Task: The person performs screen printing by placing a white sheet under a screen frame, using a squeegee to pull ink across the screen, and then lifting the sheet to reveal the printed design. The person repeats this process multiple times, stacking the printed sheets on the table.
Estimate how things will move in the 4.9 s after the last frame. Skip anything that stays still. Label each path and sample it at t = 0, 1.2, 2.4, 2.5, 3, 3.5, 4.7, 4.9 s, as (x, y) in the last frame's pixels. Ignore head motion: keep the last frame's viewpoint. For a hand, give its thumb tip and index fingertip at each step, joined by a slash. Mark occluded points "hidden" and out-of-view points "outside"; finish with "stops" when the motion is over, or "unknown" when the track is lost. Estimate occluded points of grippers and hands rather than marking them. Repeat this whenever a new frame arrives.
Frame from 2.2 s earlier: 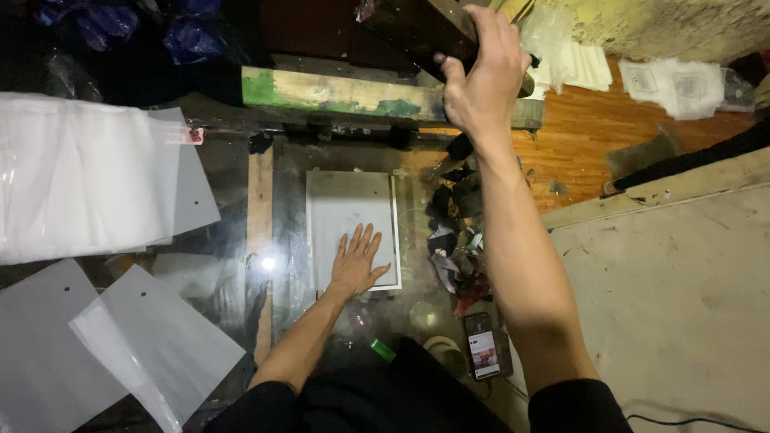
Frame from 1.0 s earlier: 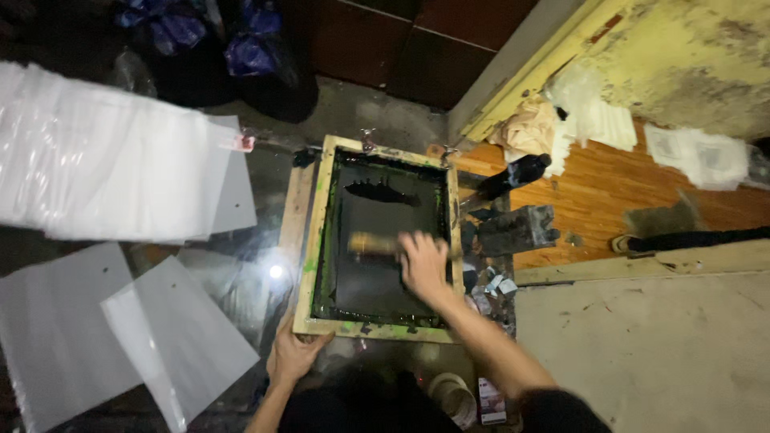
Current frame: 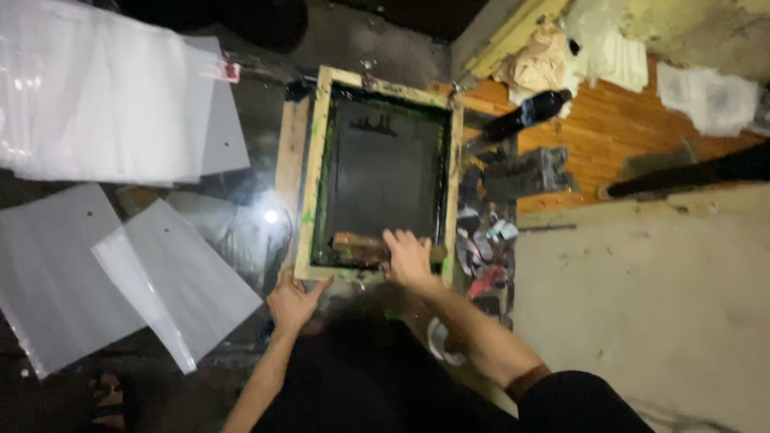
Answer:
wooden screen printing frame: (383, 180) (437, 124) (451, 52) (453, 53) (473, 67) (481, 67) (466, 66) (468, 62)
wooden squeegee: (385, 251) (513, 90) outside outside outside outside outside outside
translucent white plastic sheet: (177, 281) (177, 281) (245, 300) (250, 296) (251, 294) (406, 216) (338, 198) (365, 222)
left hand: (328, 280)/(299, 287) (330, 204)/(321, 193) (256, 305)/(247, 283) (232, 304)/(213, 286) (217, 309)/(219, 312) (378, 216)/(358, 229) (334, 219)/(309, 187) (352, 238)/(356, 205)
right hand: (384, 266)/(385, 240) (519, 138)/(536, 89) (556, 25)/outside outside/(544, 7) (551, 9)/outside (544, 13)/outside (527, 26)/outside (526, 19)/outside

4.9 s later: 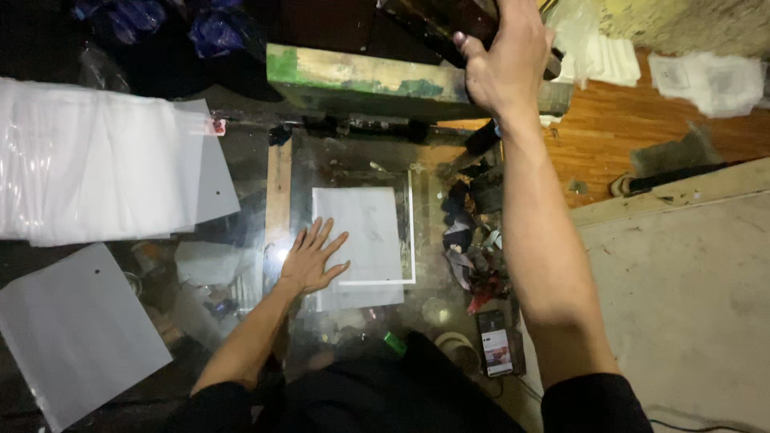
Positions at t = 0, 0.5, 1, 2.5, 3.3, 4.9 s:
wooden screen printing frame: (415, 87) (411, 89) (410, 87) (369, 206) (369, 210) (412, 76)
wooden squeegee: (457, 24) (449, 28) (456, 29) (381, 261) (382, 225) outside
translucent white plastic sheet: (357, 248) (371, 224) (372, 223) hidden hidden (116, 175)
translucent white plastic sheet: (79, 337) (79, 337) (79, 337) (79, 337) (79, 337) (212, 341)
left hand: (346, 265)/(347, 233) (361, 241)/(359, 209) (361, 240)/(354, 203) (327, 309)/(302, 318) (329, 303)/(308, 308) (255, 346)/(239, 319)
right hand: (460, 41)/outside (455, 48)/outside (458, 42)/(485, 9) (389, 279)/(381, 251) (387, 234)/(384, 212) (506, 46)/(506, 14)

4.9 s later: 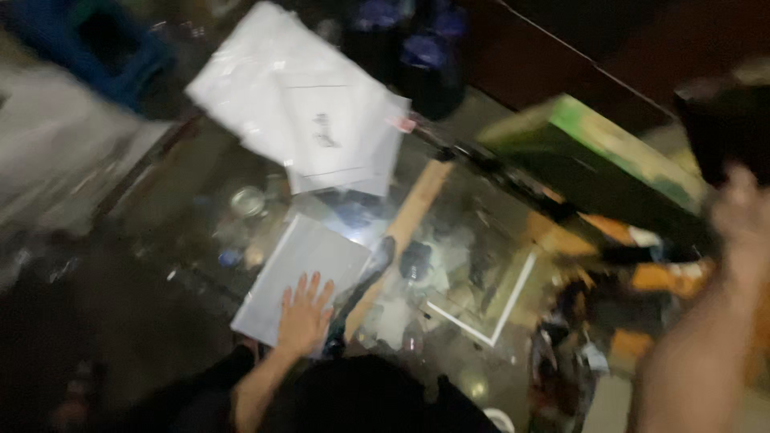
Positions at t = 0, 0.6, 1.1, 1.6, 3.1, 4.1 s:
wooden screen printing frame: (596, 168) (634, 175) (631, 175) (627, 176) (486, 258) (477, 263)
wooden squeegee: (728, 132) (722, 142) (713, 152) (708, 151) (468, 315) (516, 215)
translucent white plastic sheet: (301, 286) (468, 261) (475, 264) (480, 267) hidden hidden
left hand: (331, 312)/(331, 283) (492, 285)/(490, 255) (499, 292)/(495, 260) (505, 294)/(501, 259) (404, 317)/(388, 301) (403, 321)/(374, 310)
right hand: (717, 190)/(732, 162) (712, 160)/outside (704, 158)/(748, 148) (702, 156)/(749, 148) (477, 339)/(473, 297) (504, 229)/(516, 202)

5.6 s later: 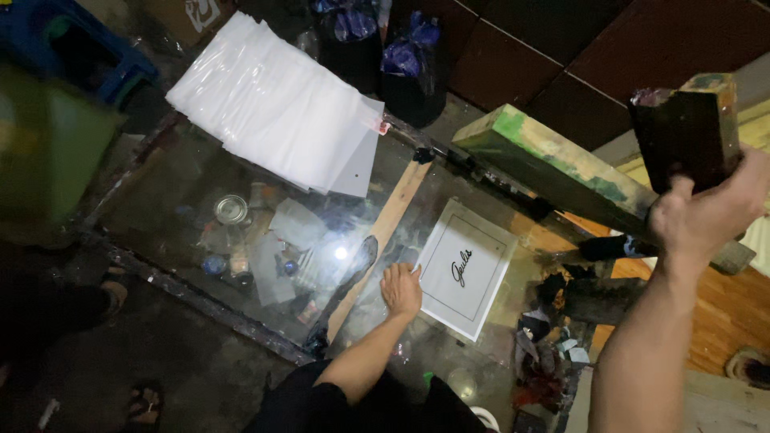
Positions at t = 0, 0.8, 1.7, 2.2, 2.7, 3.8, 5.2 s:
wooden screen printing frame: (590, 183) (586, 164) (580, 172) (597, 164) (595, 167) (581, 174) (470, 245)
wooden squeegee: (688, 138) (696, 118) (705, 139) (672, 119) (667, 128) (653, 137) (459, 294)
translucent white plastic sheet: (464, 268) (203, 260) (196, 242) (196, 242) hidden hidden hidden
translucent white plastic sheet: hidden hidden (394, 204) (400, 226) (397, 223) (468, 259) hidden
stack of white plastic sheets: (274, 108) (274, 108) (284, 118) (295, 120) (317, 126) (344, 131) (344, 131)
left hand: (420, 268)/(411, 268) (157, 277)/(132, 289) (379, 191)/(352, 158) (393, 253)/(399, 225) (398, 213)/(405, 200) (478, 268)/(475, 231) (387, 311)/(367, 297)
right hand: (683, 180)/(723, 152) (694, 149)/(740, 129) (703, 156)/(727, 146) (675, 151)/(721, 124) (665, 150)/(711, 132) (647, 165)/(694, 138) (453, 308)/(464, 285)

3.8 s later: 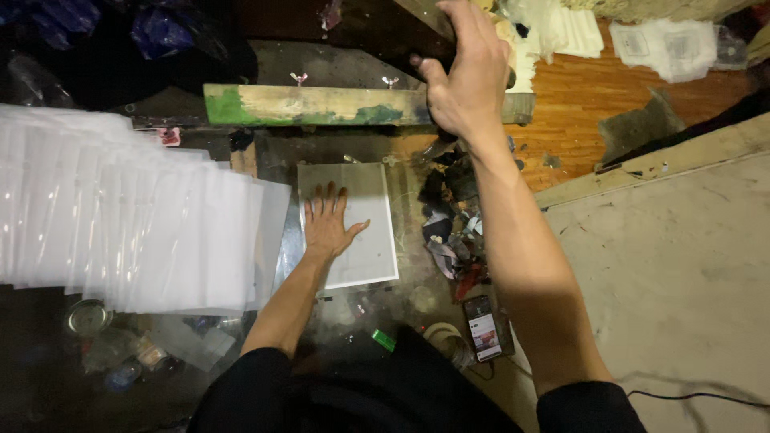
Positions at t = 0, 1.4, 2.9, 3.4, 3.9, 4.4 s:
wooden screen printing frame: (367, 106) (345, 207) (378, 125) (375, 84) (376, 91) (375, 92)
wooden squeegee: (403, 30) (364, 256) (417, 49) (413, 7) (411, 19) (411, 22)
translucent white plastic sheet: (348, 225) hidden (345, 224) (208, 306) (98, 369) (98, 369)
translucent white plastic sheet: hidden hidden hidden hidden (240, 234) (343, 220)
left hand: (366, 222)/(344, 189) (311, 317)/(287, 316) (304, 251)/(297, 256) (168, 370)/(169, 377) (262, 274)/(243, 242) (360, 260)/(353, 232)
right hand: (418, 62)/(436, 13) (367, 272)/(363, 245) (448, 99)/(448, 44) (433, 41)/outside (432, 44)/outside (419, 49)/outside

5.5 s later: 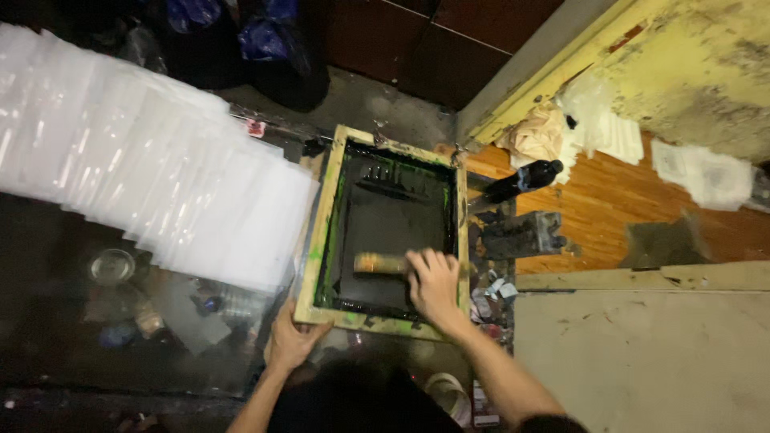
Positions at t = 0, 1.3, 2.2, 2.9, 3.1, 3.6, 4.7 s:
wooden screen printing frame: (387, 235) (383, 229) (430, 196) (464, 143) (465, 126) (472, 136) (467, 135)
wooden squeegee: (403, 265) (384, 281) (476, 208) (517, 82) (526, 72) (517, 81) (509, 87)
translucent white plastic sheet: hidden hidden (387, 277) (261, 287) (125, 319) (84, 318) (84, 318)
translucent white plastic sheet: hidden hidden hidden hidden hidden (264, 226) (382, 245)
left hand: (330, 321)/(314, 307) (324, 324)/(296, 323) (341, 251)/(343, 225) (207, 333)/(204, 341) (78, 381)/(70, 395) (274, 260)/(265, 224) (405, 283)/(394, 250)
right hand: (414, 274)/(409, 257) (382, 298)/(383, 279) (492, 244)/(507, 208) (528, 118)/(551, 86) (538, 106)/(560, 83) (527, 111)/(557, 98) (516, 107)/(543, 66)

